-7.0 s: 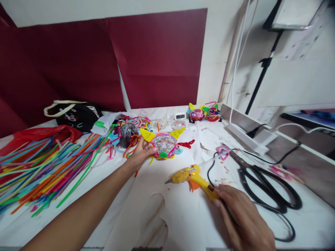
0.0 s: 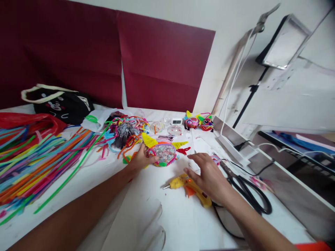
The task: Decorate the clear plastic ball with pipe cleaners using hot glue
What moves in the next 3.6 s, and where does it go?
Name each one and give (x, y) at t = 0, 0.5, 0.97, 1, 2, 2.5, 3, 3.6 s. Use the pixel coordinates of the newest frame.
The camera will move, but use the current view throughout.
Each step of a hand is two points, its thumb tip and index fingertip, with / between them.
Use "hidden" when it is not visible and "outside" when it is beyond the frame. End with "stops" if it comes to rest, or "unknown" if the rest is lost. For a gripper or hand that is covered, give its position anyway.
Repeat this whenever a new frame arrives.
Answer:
clear plastic ball with yellow pipe-cleaner ears: (164, 153) (163, 153) (163, 151) (163, 151) (172, 115) (174, 108) (172, 108) (168, 108)
left hand: (160, 158)/(154, 140) (158, 157)/(153, 138) (157, 155)/(152, 136) (157, 154)/(152, 137) (167, 124)/(161, 111) (170, 118)/(163, 106) (170, 119)/(163, 104) (171, 121)/(160, 104)
right hand: (186, 168)/(186, 159) (172, 162)/(175, 155) (169, 160)/(172, 157) (169, 159)/(172, 156) (183, 123)/(184, 124) (184, 113)/(188, 118) (182, 114)/(186, 119) (178, 115)/(183, 119)

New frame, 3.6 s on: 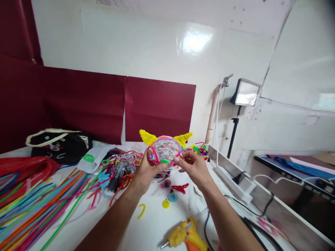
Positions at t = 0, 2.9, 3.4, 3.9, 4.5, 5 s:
clear plastic ball with yellow pipe-cleaner ears: (165, 151) (161, 151) (162, 151) (164, 152) (172, 156) (178, 162)
left hand: (168, 165)/(158, 146) (164, 163)/(150, 147) (163, 162)/(146, 146) (165, 164)/(148, 146) (173, 170)/(154, 146) (179, 175)/(164, 150)

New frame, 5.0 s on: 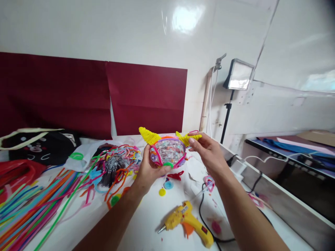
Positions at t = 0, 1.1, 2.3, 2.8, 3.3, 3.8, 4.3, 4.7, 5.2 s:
clear plastic ball with yellow pipe-cleaner ears: (169, 152) (171, 154) (172, 155) (170, 154) (168, 151) (172, 158) (168, 168) (164, 177) (160, 182)
left hand: (170, 166)/(155, 141) (172, 168)/(153, 145) (172, 171)/(154, 145) (172, 168)/(156, 143) (170, 168)/(155, 143) (173, 172)/(157, 148) (161, 173)/(159, 158) (155, 180)/(151, 162) (152, 189)/(148, 170)
right hand: (188, 139)/(188, 137) (191, 136)/(190, 141) (190, 137)/(190, 137) (189, 139)/(192, 131) (181, 164)/(184, 146) (175, 180)/(178, 151) (171, 192)/(174, 162) (167, 199)/(170, 172) (163, 204)/(165, 178)

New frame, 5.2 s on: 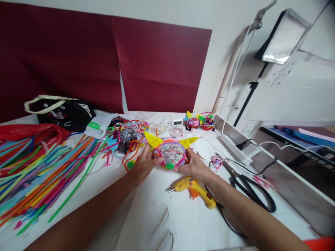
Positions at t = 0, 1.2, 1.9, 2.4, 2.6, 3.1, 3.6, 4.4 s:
left hand: (164, 158)/(159, 142) (161, 160)/(159, 151) (161, 161)/(159, 150) (161, 162)/(159, 148) (162, 165)/(158, 148) stops
right hand: (173, 171)/(176, 151) (169, 172)/(172, 153) (170, 170)/(174, 155) (170, 167)/(174, 152) (170, 168)/(174, 152) (172, 169)/(176, 149) (177, 167)/(179, 154) (177, 159)/(179, 155)

